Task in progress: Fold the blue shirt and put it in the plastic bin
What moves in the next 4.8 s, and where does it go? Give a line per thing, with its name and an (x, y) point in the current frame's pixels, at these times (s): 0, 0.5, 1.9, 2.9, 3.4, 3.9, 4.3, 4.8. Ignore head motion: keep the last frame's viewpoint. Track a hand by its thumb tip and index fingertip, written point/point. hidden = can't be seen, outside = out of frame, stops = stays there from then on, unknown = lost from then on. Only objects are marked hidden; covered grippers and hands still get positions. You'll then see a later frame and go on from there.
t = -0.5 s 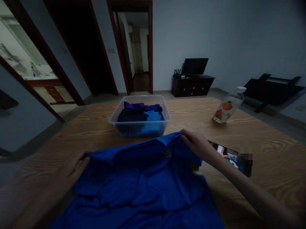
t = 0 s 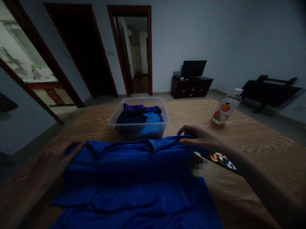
blue T-shirt: (134, 184) (133, 188) (136, 190) (144, 190) (144, 191) (133, 197) (133, 192) (136, 196)
right hand: (180, 140)/(179, 136) (177, 157)/(177, 147) (163, 168)/(161, 152) (193, 166)/(187, 162) (199, 169)/(193, 161) (120, 164)/(114, 163) (117, 153)/(112, 148) (132, 162)/(122, 160)

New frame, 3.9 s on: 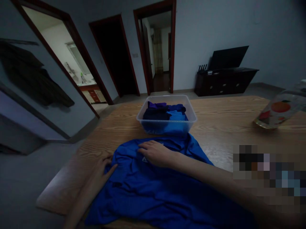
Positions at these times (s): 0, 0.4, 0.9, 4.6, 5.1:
blue T-shirt: (158, 188) (157, 183) (161, 187) hidden (165, 182)
right hand: (146, 156)/(141, 154) (142, 146)/(139, 141) (156, 156)/(147, 153) unknown

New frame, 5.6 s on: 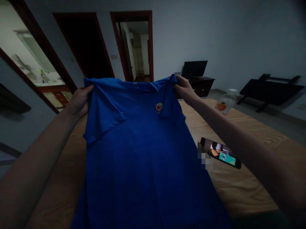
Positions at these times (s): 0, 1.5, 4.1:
blue T-shirt: (141, 156) (142, 182) (141, 167)
left hand: (96, 85)/(98, 86) (102, 168)/(107, 160) (88, 184)/(94, 176)
right hand: (169, 85)/(169, 81) (188, 161)/(175, 156) (193, 162)/(187, 157)

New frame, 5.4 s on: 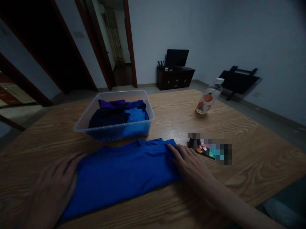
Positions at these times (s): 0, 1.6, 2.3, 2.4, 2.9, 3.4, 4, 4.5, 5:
blue T-shirt: (124, 175) (108, 181) (104, 194) (121, 196) (121, 185) (115, 191) (123, 172) (119, 147) (136, 113)
left hand: (83, 171)/(89, 157) (108, 207)/(102, 186) (80, 193)/(68, 180) (98, 183)/(98, 167) (125, 219)/(129, 195) (103, 212)/(109, 195) (119, 191)/(121, 168) (109, 125)/(116, 129) (134, 113)/(132, 107)
right hand: (179, 160)/(168, 149) (147, 226)/(134, 214) outside/(124, 228) outside (154, 218)/(143, 203) (127, 189)/(127, 184) (143, 169)/(132, 163) (165, 181)/(157, 183) (165, 181)/(158, 181)

